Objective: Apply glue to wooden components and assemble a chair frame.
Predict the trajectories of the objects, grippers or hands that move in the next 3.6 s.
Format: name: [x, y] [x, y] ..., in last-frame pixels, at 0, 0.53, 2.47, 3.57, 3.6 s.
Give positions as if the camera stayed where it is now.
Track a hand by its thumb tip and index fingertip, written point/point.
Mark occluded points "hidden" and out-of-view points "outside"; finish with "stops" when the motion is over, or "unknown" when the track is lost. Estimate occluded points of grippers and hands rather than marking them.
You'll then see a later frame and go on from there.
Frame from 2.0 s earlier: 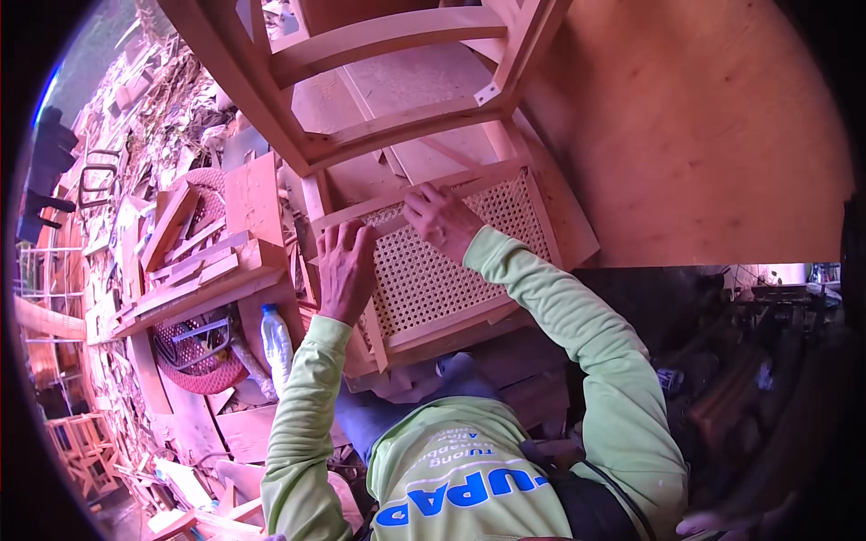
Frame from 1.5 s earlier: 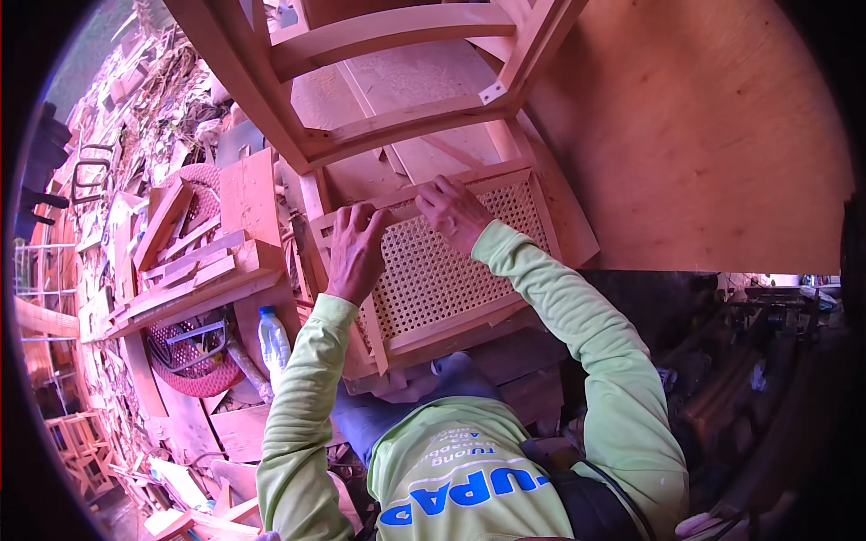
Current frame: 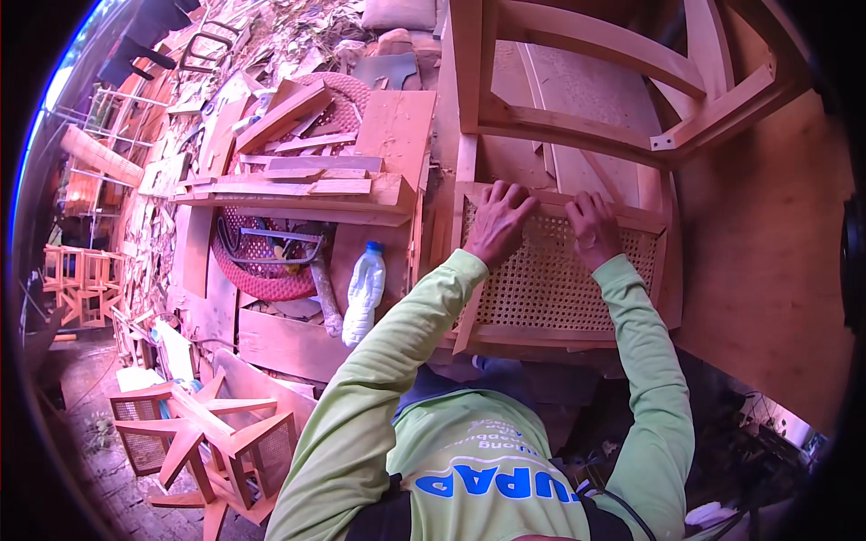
long wooden trim strip: [562, 208] [564, 208] [541, 212] stops
left hand: [519, 219]/[533, 203] [519, 219]/[533, 204] [501, 212]/[506, 193] [477, 213]/[475, 195] [477, 212]/[476, 195]
right hand: [581, 225]/[574, 212] [580, 225]/[577, 214] [626, 182]/[626, 199] [606, 176]/[606, 194] [603, 176]/[602, 194]

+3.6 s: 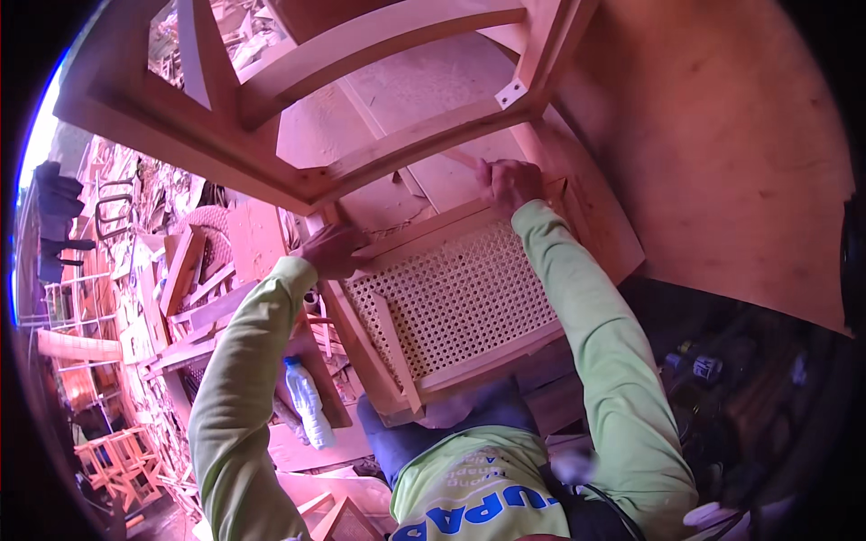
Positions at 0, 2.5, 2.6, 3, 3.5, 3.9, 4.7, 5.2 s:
plastic glue bottle with blue cap: [307, 403] [316, 441] [317, 443] [315, 458] [306, 468] [310, 459] [312, 459] [317, 459]
short mitered wooden strip: [396, 352] [385, 390] [385, 392] [379, 411] [367, 416] stops
left hand: [372, 272]/[366, 252] [343, 449]/[310, 431] [340, 452]/[313, 434] [325, 462]/[306, 444] [321, 468]/[296, 451] [320, 462]/[299, 445] [320, 462]/[300, 454] [326, 462]/[304, 455]
right hand: [479, 161]/[491, 178] [402, 385]/[389, 371] [400, 391]/[385, 375] [391, 415]/[372, 400] [379, 423]/[357, 409] [376, 419]/[356, 408] [378, 420]/[359, 410] [383, 417]/[364, 410]

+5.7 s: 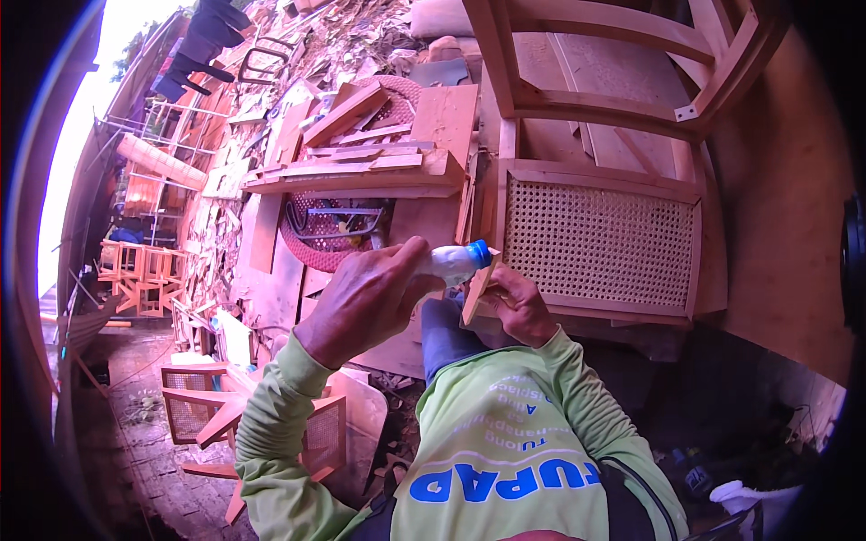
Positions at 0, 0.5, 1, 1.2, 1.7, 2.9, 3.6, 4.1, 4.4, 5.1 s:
plastic glue bottle with blue cap: [444, 265] [447, 262] [451, 262] [451, 260] [449, 273] [442, 294] [435, 303] [432, 313] [427, 316] [426, 320]
short mitered wooden strip: [479, 284] [479, 283] [480, 283] [480, 282] [480, 284] [484, 282] [496, 263] [511, 250] stops
left hand: [431, 289]/[418, 269] [434, 285]/[422, 265] [439, 282]/[430, 261] [439, 281]/[431, 261] [438, 290]/[427, 273] [431, 310]/[420, 293] [424, 318]/[413, 303] [421, 324]/[412, 309] [419, 328]/[408, 313] [417, 331]/[409, 315]
right hand: [481, 300]/[474, 285] [482, 299]/[471, 278] [483, 297]/[474, 278] [482, 297]/[473, 279] [481, 297]/[475, 285] [484, 297]/[478, 286] [493, 279]/[486, 264] [507, 269]/[500, 251] [509, 265]/[503, 246] [512, 263]/[506, 246]

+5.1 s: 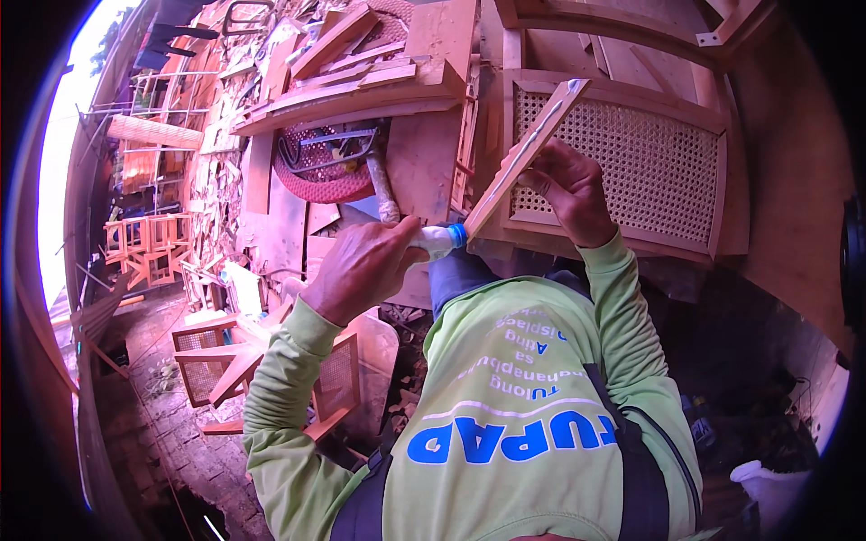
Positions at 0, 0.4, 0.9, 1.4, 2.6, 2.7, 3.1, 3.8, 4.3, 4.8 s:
plastic glue bottle with blue cap: [428, 242] [421, 232] [436, 236] [450, 214] [416, 215] [416, 216] [415, 213] [434, 211] [437, 217] [431, 222]
left hand: [419, 254]/[409, 237] [416, 245]/[400, 228] [422, 250]/[412, 234] [434, 232]/[427, 212] [406, 235]/[393, 220] [407, 235]/[393, 219] [408, 233]/[394, 216] [424, 228]/[411, 213] [422, 233]/[411, 218] [416, 236]/[407, 223]

